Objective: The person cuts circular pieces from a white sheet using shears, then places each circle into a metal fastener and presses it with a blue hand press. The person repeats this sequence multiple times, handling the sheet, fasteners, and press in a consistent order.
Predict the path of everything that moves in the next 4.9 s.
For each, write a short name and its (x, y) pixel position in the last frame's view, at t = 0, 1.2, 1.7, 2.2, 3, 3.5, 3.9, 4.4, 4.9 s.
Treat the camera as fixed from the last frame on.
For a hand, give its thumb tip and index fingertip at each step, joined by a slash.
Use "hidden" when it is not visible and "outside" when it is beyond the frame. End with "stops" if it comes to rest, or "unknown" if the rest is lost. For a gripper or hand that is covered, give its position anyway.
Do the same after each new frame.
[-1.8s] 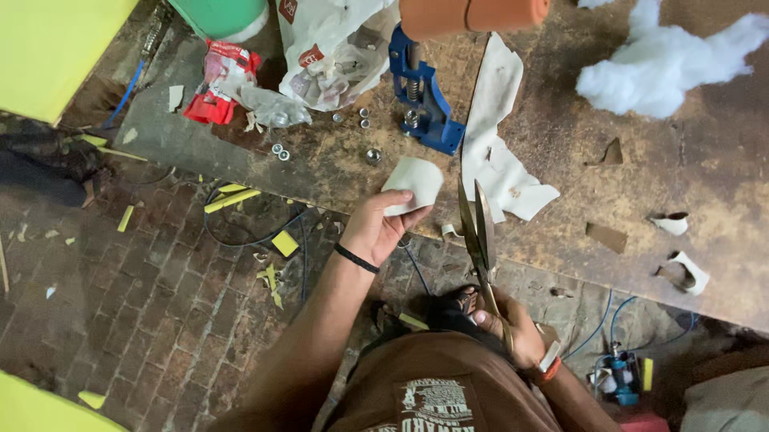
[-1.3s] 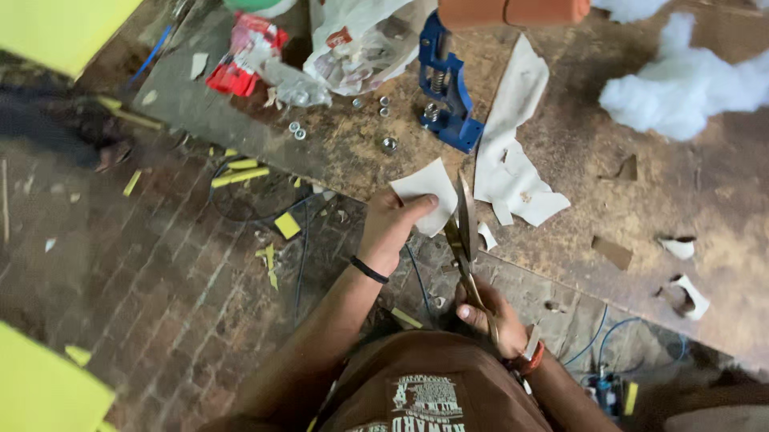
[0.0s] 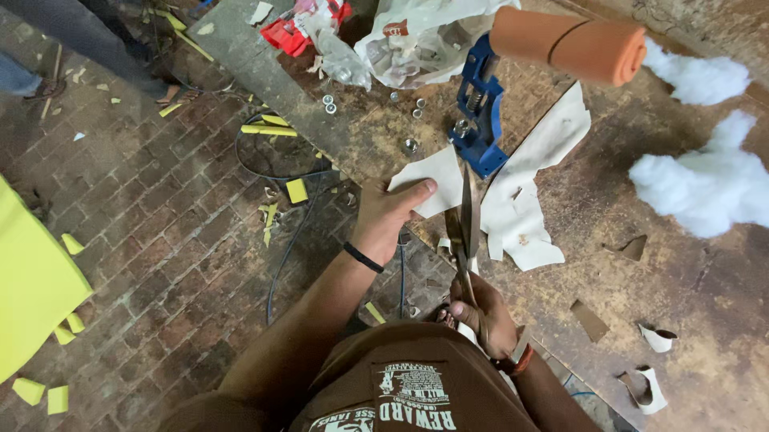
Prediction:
large metal shears: (465, 254) (457, 251) (460, 256) (462, 256) (454, 265) (454, 273) (451, 266) (458, 274) (457, 267)
small white and brown leather piece: (433, 182) (416, 191) (418, 176) (430, 194) (421, 207) (403, 190) (414, 205) (409, 195) (428, 207)
left hand: (429, 187)/(431, 182) (434, 209)/(432, 194) (416, 181)/(421, 179) (429, 205)/(433, 194) (427, 215)/(430, 209) (402, 198)/(408, 197) (413, 212)/(416, 210) (404, 201)/(407, 195) (424, 216)/(424, 204)
right hand: (453, 310)/(457, 300) (442, 307)/(446, 306) (447, 314)/(458, 323) (448, 314)/(458, 322) (443, 329)/(450, 330) (445, 332)/(458, 342) (436, 329)/(444, 324) (446, 331)/(462, 345) (445, 329)/(450, 324)

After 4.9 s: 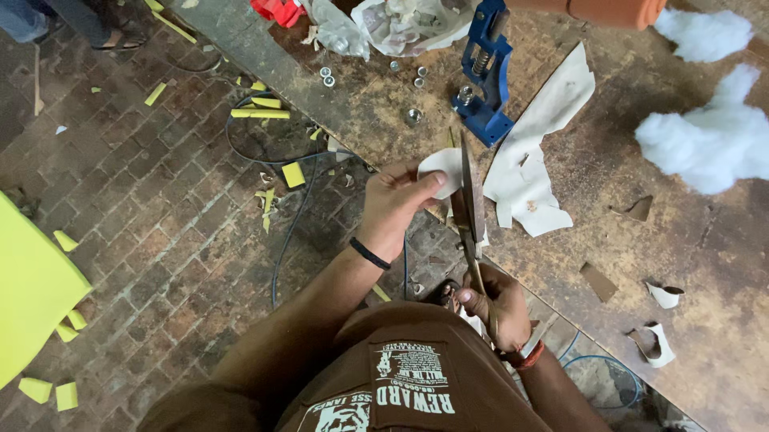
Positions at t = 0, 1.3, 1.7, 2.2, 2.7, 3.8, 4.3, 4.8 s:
large metal shears: (470, 234) (487, 254) (485, 258) (494, 260) (444, 247) (248, 211) (309, 212) (441, 219)
small white and brown leather piece: (441, 172) (416, 185) (422, 198) (424, 223) (365, 257) outside (188, 391) (275, 157)
left hand: (438, 181)/(437, 169) (417, 180)/(413, 181) (424, 195)/(423, 195) (425, 219)/(423, 211) (366, 249)/(358, 260) outside (178, 394)/(178, 387) (274, 152)/(269, 148)
right hand: (461, 295)/(465, 290) (490, 307)/(513, 308) (489, 311)/(515, 315) (511, 305)/(530, 306) (470, 276)/(476, 271) (277, 220)/(300, 210) (337, 220)/(363, 215) (442, 239)/(463, 251)

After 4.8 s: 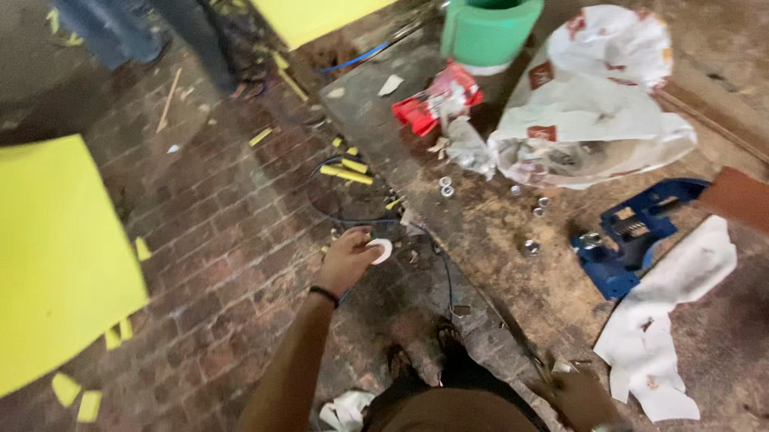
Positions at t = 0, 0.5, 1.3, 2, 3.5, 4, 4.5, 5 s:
large metal shears: (531, 354) (578, 366) (594, 364) (602, 350) stops
small white and brown leather piece: (379, 251) (403, 179) (447, 203) (506, 244) (507, 274) stops
silver button shell: (447, 191) (447, 191) hidden hidden (524, 221) (520, 235) (517, 249) (518, 248)
left hand: (380, 247)/(373, 239) (418, 180)/(410, 176) (442, 200)/(443, 197) (498, 241)/(505, 239) (516, 234)/(516, 233) (513, 265)/(514, 254) stops
right hand: (528, 377)/(549, 397) (564, 383)/(580, 394) (573, 389)/(581, 378) (538, 362)/(543, 358) (513, 279)/(514, 288) (516, 276)/(514, 278) (516, 267)/(512, 270) (518, 269)/(516, 271)

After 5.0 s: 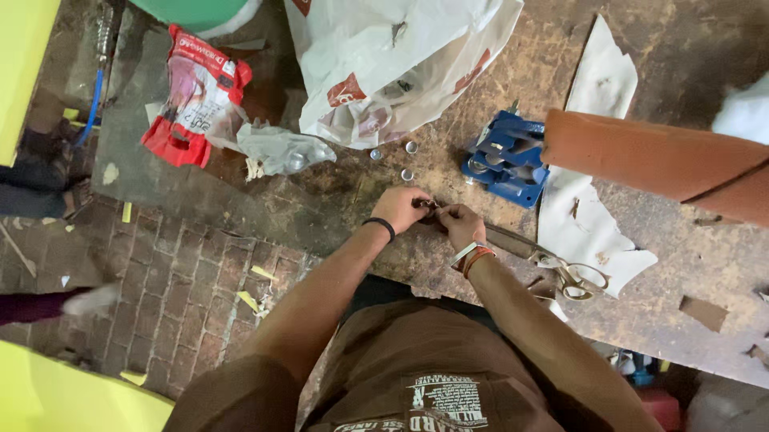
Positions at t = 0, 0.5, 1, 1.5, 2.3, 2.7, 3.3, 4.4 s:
round metal die: (433, 206) (433, 209) (433, 210) (433, 208) (433, 206) (426, 210) (424, 219) hidden
left hand: (429, 211)/(431, 196) (429, 213)/(432, 202) (432, 213)/(433, 204) (437, 208)/(441, 200) (430, 209)/(436, 202) (422, 208)/(430, 202) (425, 222)/(416, 214) (430, 221)/(428, 216)
right hand: (438, 207)/(438, 208) (436, 208)/(442, 211) (438, 211)/(441, 212) (439, 206)/(442, 208) (442, 217)/(442, 208) (430, 211)/(437, 208) (429, 225)/(438, 215) (434, 221)/(435, 217)

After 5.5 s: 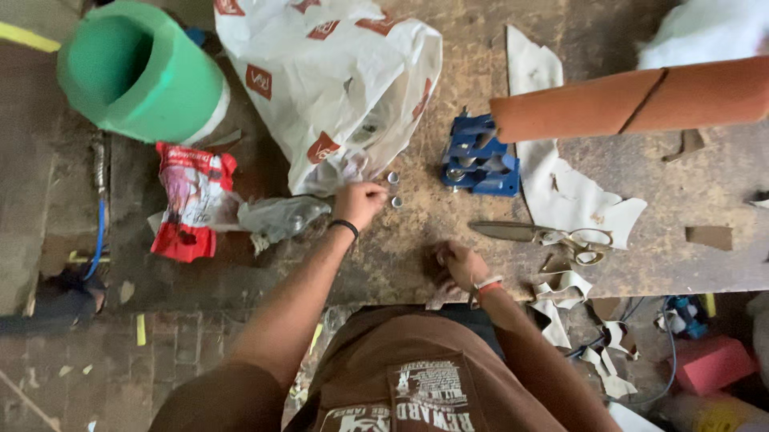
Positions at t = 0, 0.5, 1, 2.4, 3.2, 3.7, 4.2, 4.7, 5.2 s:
small white and brown leather piece: (441, 256) (450, 262) (468, 239) hidden hidden hidden hidden hidden hidden
blue hand press with orange padded lever: (481, 157) (481, 157) (481, 157) (481, 157) (481, 159) (477, 162) (479, 164) (472, 165) (498, 147)
round metal die: (441, 257) (449, 263) (467, 239) (434, 186) (442, 178) hidden hidden hidden (441, 176)
round metal die insert: (454, 174) (447, 167) hidden (437, 185) hidden hidden hidden hidden hidden
left hand: (387, 186)/(389, 186) (460, 163)/(447, 150) (452, 202)/(450, 195) (429, 184)/(441, 187) (457, 185)/(449, 168) (459, 190)/(448, 170) (456, 194)/(444, 178) (452, 192)/(440, 176) (458, 182)/(446, 165)
right hand: (446, 254)/(435, 250) (451, 260)/(441, 256) (473, 238)/(461, 235) (570, 119)/(565, 106) (508, 98)/(575, 129) (543, 113)/(572, 131) (560, 120)/(560, 130) (551, 129)/(543, 143) (587, 76)/(581, 75)

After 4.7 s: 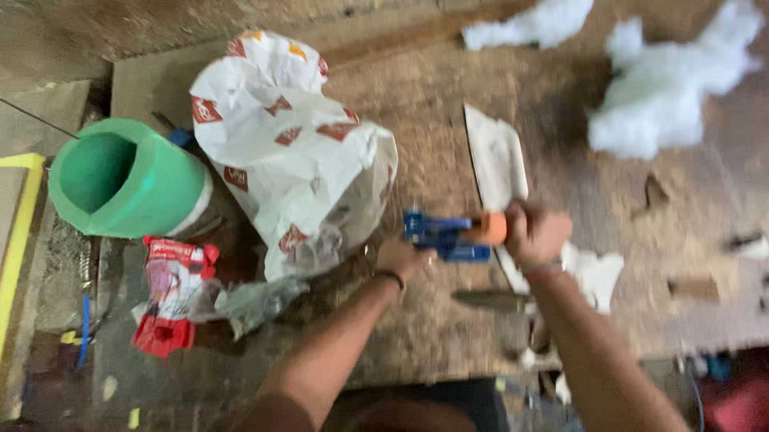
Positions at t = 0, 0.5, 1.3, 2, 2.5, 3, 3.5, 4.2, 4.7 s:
large metal shears: (519, 301) (519, 301) (519, 301) (519, 301) (519, 301) (519, 301) (519, 301) (535, 299) (624, 369)
round metal die: hidden (421, 245) (405, 304) (385, 317) (400, 300) (298, 353) (367, 330) stops
round metal die insert: hidden hidden (406, 299) (387, 313) (402, 296) (301, 350) (291, 352) stops
left hand: (433, 257)/(420, 241) (438, 247)/(424, 231) (402, 294)/(410, 292) (389, 301)/(400, 304) (393, 305)/(390, 300) (327, 351)/(326, 346) (340, 322)/(343, 315) (455, 297)/(459, 294) (515, 299)/(507, 285)
right hand: (511, 203)/(508, 214) (504, 195)/(502, 190) (410, 309)/(410, 284) (392, 319)/(391, 297) (405, 296)/(407, 283) (306, 342)/(307, 328) (374, 324)/(372, 313) (548, 304)/(544, 293) (613, 394)/(612, 395)

